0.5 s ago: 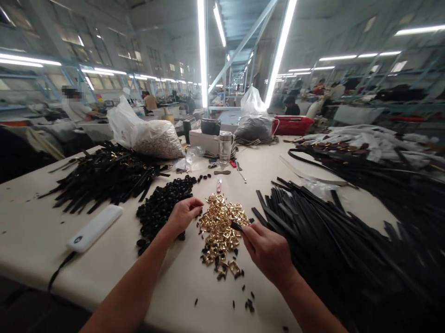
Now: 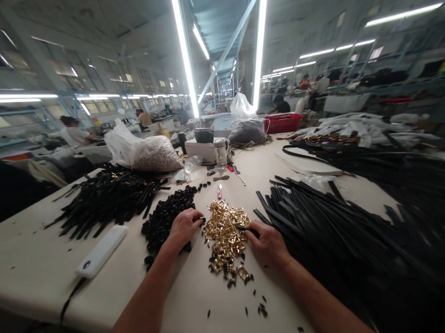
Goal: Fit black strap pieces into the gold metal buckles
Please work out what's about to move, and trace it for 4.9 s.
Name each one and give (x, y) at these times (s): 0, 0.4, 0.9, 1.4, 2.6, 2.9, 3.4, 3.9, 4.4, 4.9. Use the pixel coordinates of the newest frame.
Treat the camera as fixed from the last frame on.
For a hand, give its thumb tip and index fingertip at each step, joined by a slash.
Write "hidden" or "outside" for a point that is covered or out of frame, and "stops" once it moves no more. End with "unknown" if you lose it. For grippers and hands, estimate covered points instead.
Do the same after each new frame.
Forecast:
short black strap piece: (245, 229) (242, 229) (244, 229) (248, 226) (241, 232) (240, 231) (240, 233) (234, 234) (234, 238) (227, 233)
gold metal buckle: hidden hidden hidden (212, 219) (231, 229) (230, 228) (235, 232) (230, 232) (225, 232) (233, 238)
left hand: (200, 220)/(203, 219) (208, 224)/(210, 221) (213, 226)/(214, 225) (214, 220)/(211, 220) (229, 233)/(229, 231) (229, 232)/(227, 233) (232, 234)/(228, 227) (237, 238)/(235, 234) (228, 231)/(223, 228) (233, 237)/(228, 231)
right hand: (247, 230)/(246, 232) (246, 230)/(244, 231) (246, 231)/(243, 232) (247, 228)/(245, 229) (238, 235)/(236, 236) (238, 233)/(238, 236) (240, 236)/(238, 236) (238, 239)/(236, 239) (243, 243)/(240, 245) (237, 241)/(237, 247)

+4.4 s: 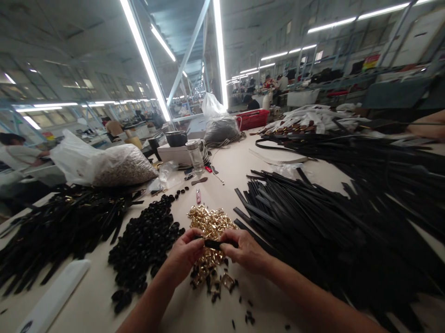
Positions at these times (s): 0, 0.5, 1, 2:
short black strap piece: (213, 244) (206, 240) (204, 242) (223, 248)
gold metal buckle: (204, 240) (213, 245) (213, 245) (215, 250)
left hand: (206, 239)/(202, 236) (212, 244)/(207, 238) (213, 246)/(208, 246) (215, 248)/(210, 249)
right hand: (224, 247)/(221, 250) (217, 247)/(218, 253) (213, 246)/(220, 254) (218, 254)/(222, 257)

